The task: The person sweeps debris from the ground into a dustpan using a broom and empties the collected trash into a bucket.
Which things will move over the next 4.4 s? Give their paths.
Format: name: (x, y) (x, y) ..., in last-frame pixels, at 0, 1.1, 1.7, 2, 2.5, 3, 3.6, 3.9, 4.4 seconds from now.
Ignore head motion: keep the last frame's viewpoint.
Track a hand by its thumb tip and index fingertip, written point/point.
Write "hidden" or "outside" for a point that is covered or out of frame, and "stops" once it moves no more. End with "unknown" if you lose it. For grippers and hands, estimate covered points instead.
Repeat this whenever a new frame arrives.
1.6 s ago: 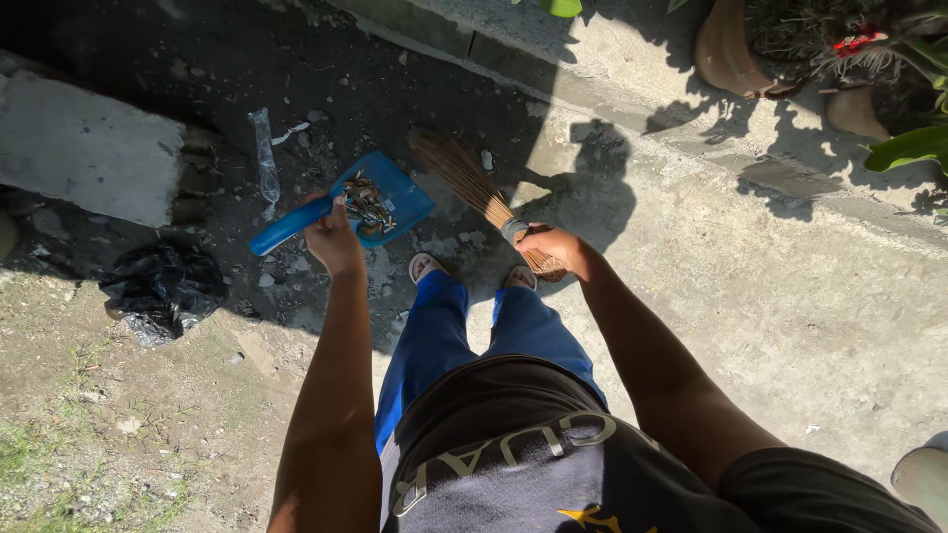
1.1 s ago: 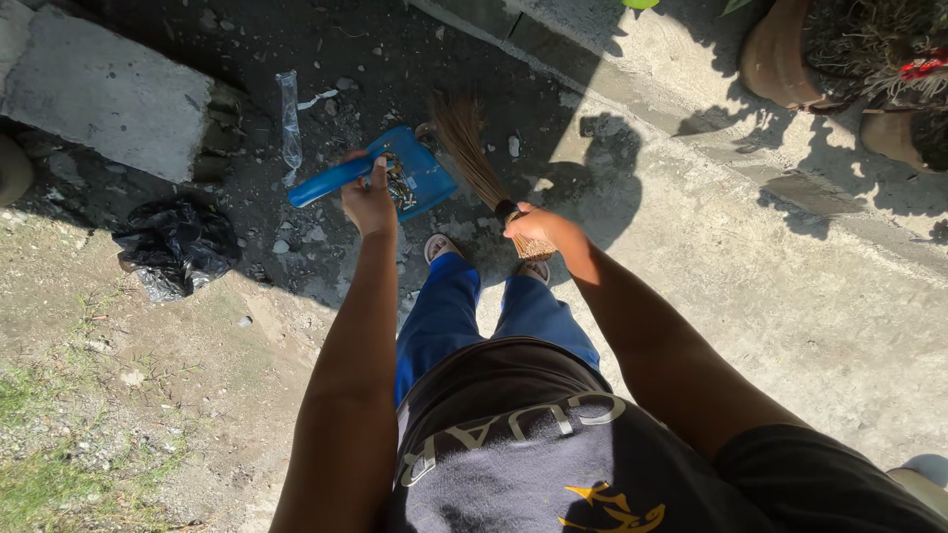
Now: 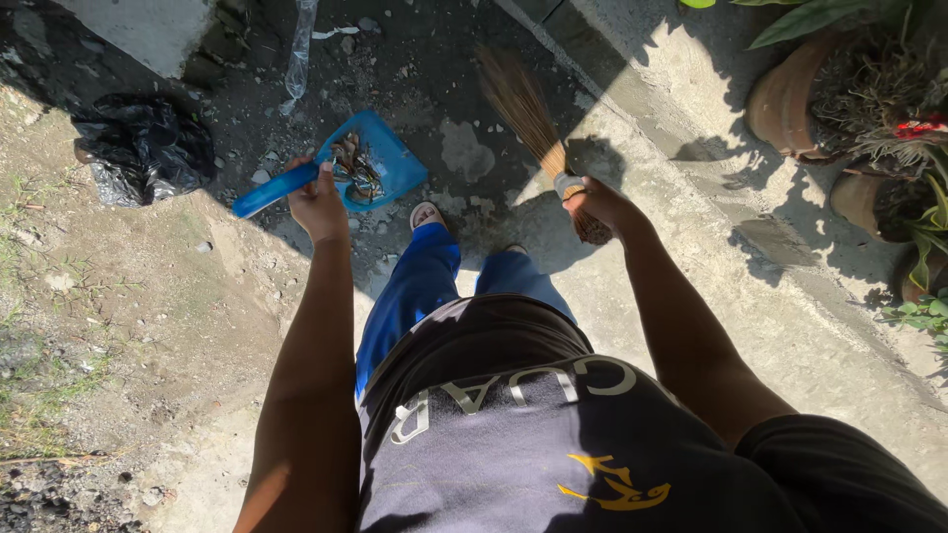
blue long-handled dustpan: (370, 161) (320, 177) (234, 112) (223, 108) (214, 102) (221, 132) (292, 246) (272, 238) (169, 219)
stick hand broom: (542, 141) (414, 131) outside (336, 40) outside outside (324, 145) (215, 110) outside
long clear plastic wrapper: (299, 53) (299, 53) (299, 53) (299, 53) (299, 53) (289, 158) (356, 228) (328, 218) (278, 209)
small white strip of litter: (336, 31) (336, 31) (336, 31) (312, 44) (232, 87) (260, 133) hidden hidden hidden
left hand: (327, 165)/(310, 157) (252, 190)/(236, 190) (196, 145)/(185, 154) (199, 119)/(186, 132) (209, 117)/(194, 130) (225, 180)/(214, 194) (291, 267)/(289, 279) (252, 292)/(256, 302) (179, 273)/(188, 284)
right hand: (562, 212)/(565, 190) (493, 177)/(489, 158) outside (399, 5)/(399, 14) outside outside (372, 71)/(356, 68) (297, 53)/(264, 30) (64, 16)/outside

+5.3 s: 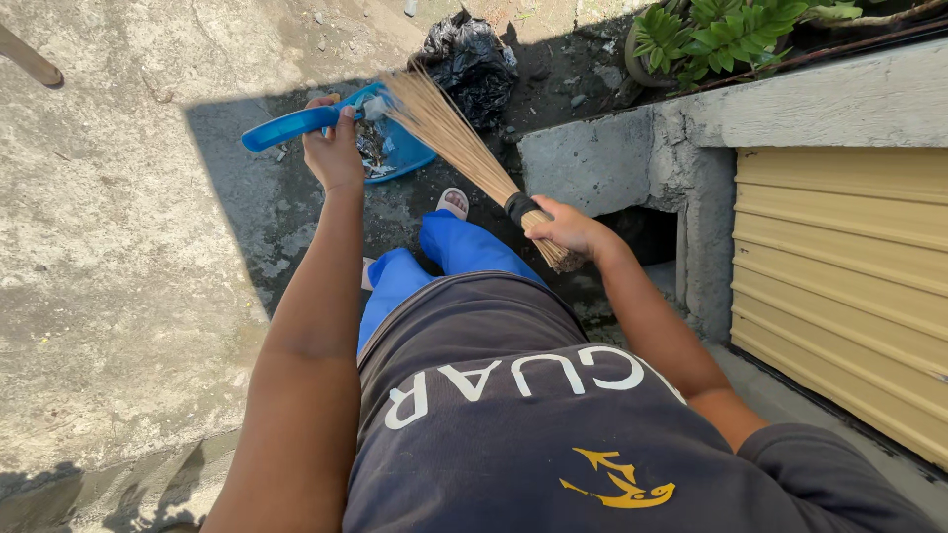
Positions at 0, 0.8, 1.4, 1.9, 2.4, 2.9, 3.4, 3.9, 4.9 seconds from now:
blue long-handled dustpan: (385, 136) (383, 135) (371, 134) (320, 186) (257, 265) (242, 293) (231, 312) (205, 335) outside
stick hand broom: (474, 163) (444, 191) (477, 23) (414, 136) (401, 141) (343, 247) (243, 192) (329, 305) outside
black plastic bag: (467, 68) (371, 110) (377, 115) (336, 163) (279, 228) (263, 251) (255, 265) (252, 299) outside
crumpled clear plastic scrap: (412, 6) (412, 6) (412, 6) (293, 93) (294, 158) (275, 216) (257, 270) hidden hidden
left hand: (346, 108)/(329, 99) (339, 115)/(322, 109) (324, 139)/(305, 132) (249, 264)/(238, 264) (209, 309)/(198, 311) (192, 317)/(182, 319) (191, 373)/(185, 375) (183, 352)/(171, 352) outside
right hand: (531, 234)/(533, 197) (500, 232)/(492, 215) (524, 107)/(535, 57) (480, 173)/(475, 143) (440, 191)/(446, 166) (426, 271)/(415, 229) (342, 220)/(313, 179) (398, 321)/(379, 294) (26, 347)/outside

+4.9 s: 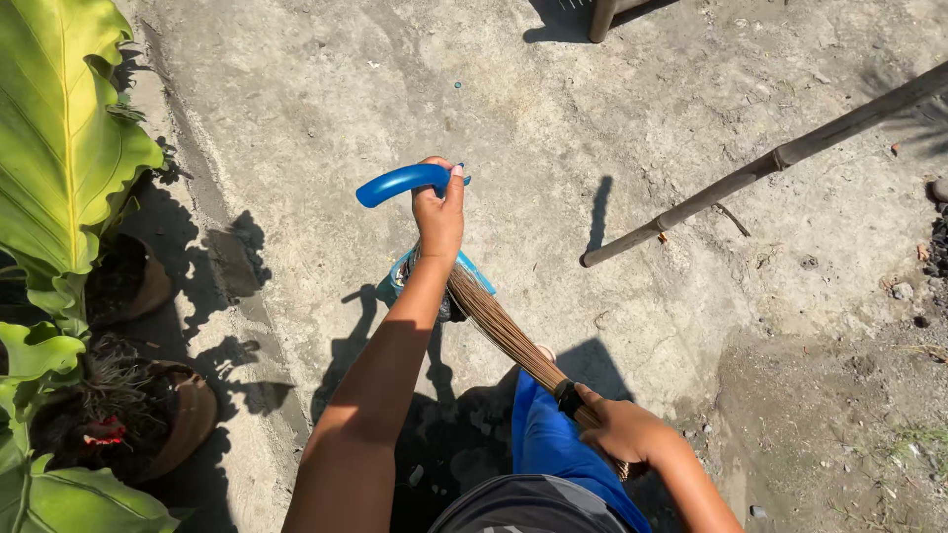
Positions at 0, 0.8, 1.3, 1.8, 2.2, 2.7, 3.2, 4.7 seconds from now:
blue long-handled dustpan: (437, 281) outside outside outside outside outside outside outside
stick hand broom: (518, 348) (412, 8) outside outside outside outside outside outside
black plastic bag: (447, 301) outside outside outside outside outside stops
left hand: (457, 170)/(450, 170) outside outside outside outside outside outside outside
right hand: (582, 442)/(579, 379) (468, 39)/(462, 21) outside outside outside outside outside outside

